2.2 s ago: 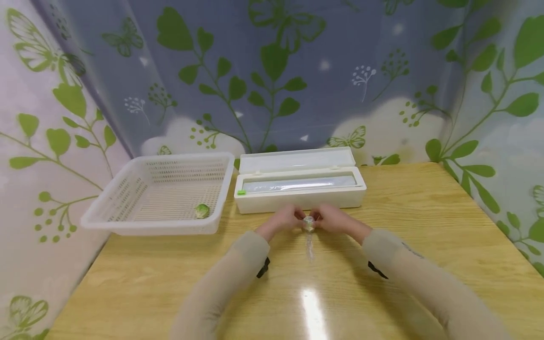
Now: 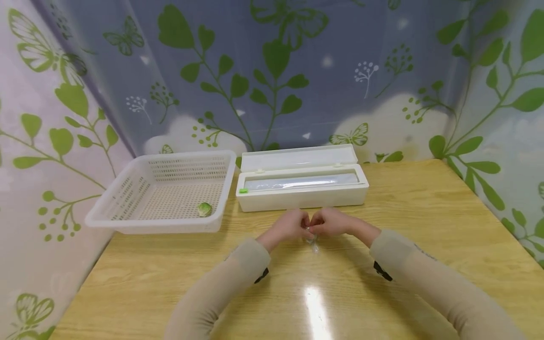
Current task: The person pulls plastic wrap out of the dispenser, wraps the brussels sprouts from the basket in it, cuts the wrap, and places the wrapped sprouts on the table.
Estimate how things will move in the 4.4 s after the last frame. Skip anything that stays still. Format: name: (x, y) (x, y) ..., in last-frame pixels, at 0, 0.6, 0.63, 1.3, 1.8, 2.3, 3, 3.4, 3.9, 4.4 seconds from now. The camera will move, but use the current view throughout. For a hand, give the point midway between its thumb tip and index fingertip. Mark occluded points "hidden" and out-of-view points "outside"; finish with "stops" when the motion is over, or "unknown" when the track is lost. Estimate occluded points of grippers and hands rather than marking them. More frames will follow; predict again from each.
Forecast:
plastic-wrapped brussels sprout: (310, 235) (315, 235) (315, 235) (318, 242) (323, 243) (317, 234) (313, 235) (312, 233) (304, 230) (307, 225)
left hand: (309, 230) (312, 227) (313, 228) (314, 239) (320, 244) (312, 229) (309, 231) (308, 229) (300, 224) (302, 220)
right hand: (309, 228) (317, 230) (317, 230) (318, 238) (324, 242) (318, 231) (311, 230) (310, 226) (304, 225) (304, 222)

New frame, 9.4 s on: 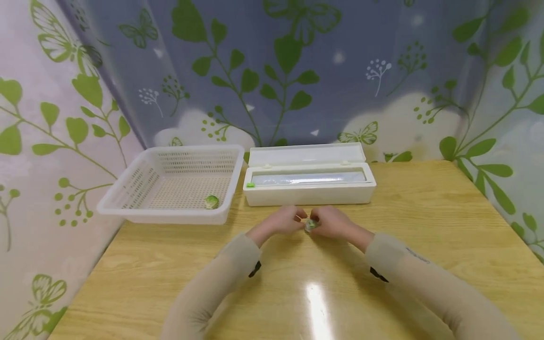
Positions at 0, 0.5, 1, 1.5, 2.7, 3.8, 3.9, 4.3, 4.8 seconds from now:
plastic-wrapped brussels sprout: (310, 225) (336, 214) (380, 208) (386, 211) hidden (390, 212) stops
left hand: (304, 219) (289, 212) (278, 214) (277, 215) (282, 181) (279, 187) (279, 188) stops
right hand: (309, 223) (332, 213) (373, 208) (380, 208) (341, 183) (335, 187) stops

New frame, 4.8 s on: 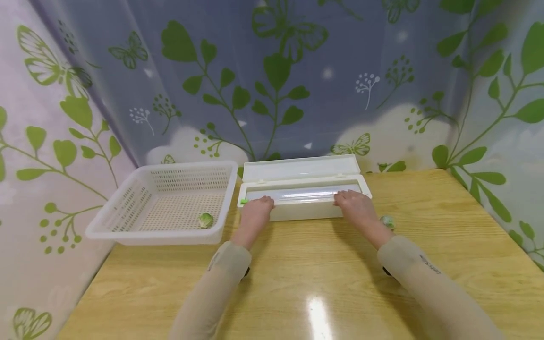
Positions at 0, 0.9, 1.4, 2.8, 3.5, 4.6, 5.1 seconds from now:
clear plastic wrap sheet: hidden hidden hidden (301, 188) (303, 176) (303, 157) (302, 153)
left hand: (272, 205) (266, 206) (267, 198) (256, 185) (252, 169) (241, 139) (241, 133)
right hand: (333, 199) (332, 191) (338, 193) (343, 180) (349, 163) (357, 129) (358, 127)

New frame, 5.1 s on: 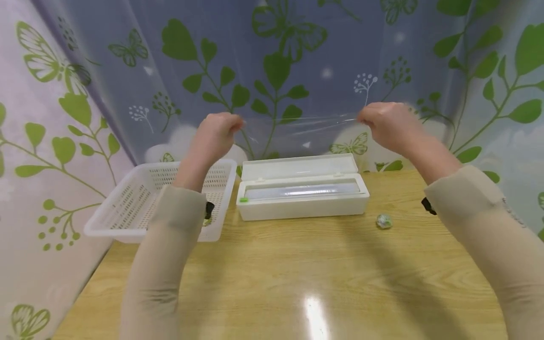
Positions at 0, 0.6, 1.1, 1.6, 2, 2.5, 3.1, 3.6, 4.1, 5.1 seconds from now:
clear plastic wrap sheet: (302, 151) (306, 192) (313, 224) (308, 235) (306, 237) (306, 241) stops
left hand: (242, 131) (239, 191) (263, 250) (260, 265) (248, 272) (255, 275) (254, 278) (259, 275) (258, 280) (256, 280)
right hand: (357, 126) (372, 189) (371, 236) (366, 263) (363, 274) (363, 275) (359, 275) (351, 268) stops

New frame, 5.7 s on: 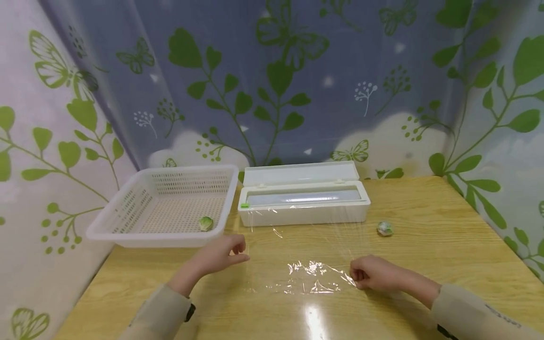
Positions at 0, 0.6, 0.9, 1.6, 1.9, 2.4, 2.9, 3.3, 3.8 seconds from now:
bare green brussels sprout: (206, 223) (206, 223) (206, 223) (206, 225) (206, 224) (205, 217) (207, 192) (240, 197) (275, 218)
left hand: (248, 252) (235, 214) (219, 205) (210, 214) (212, 219) (211, 215) (212, 189) (243, 192) (280, 213)

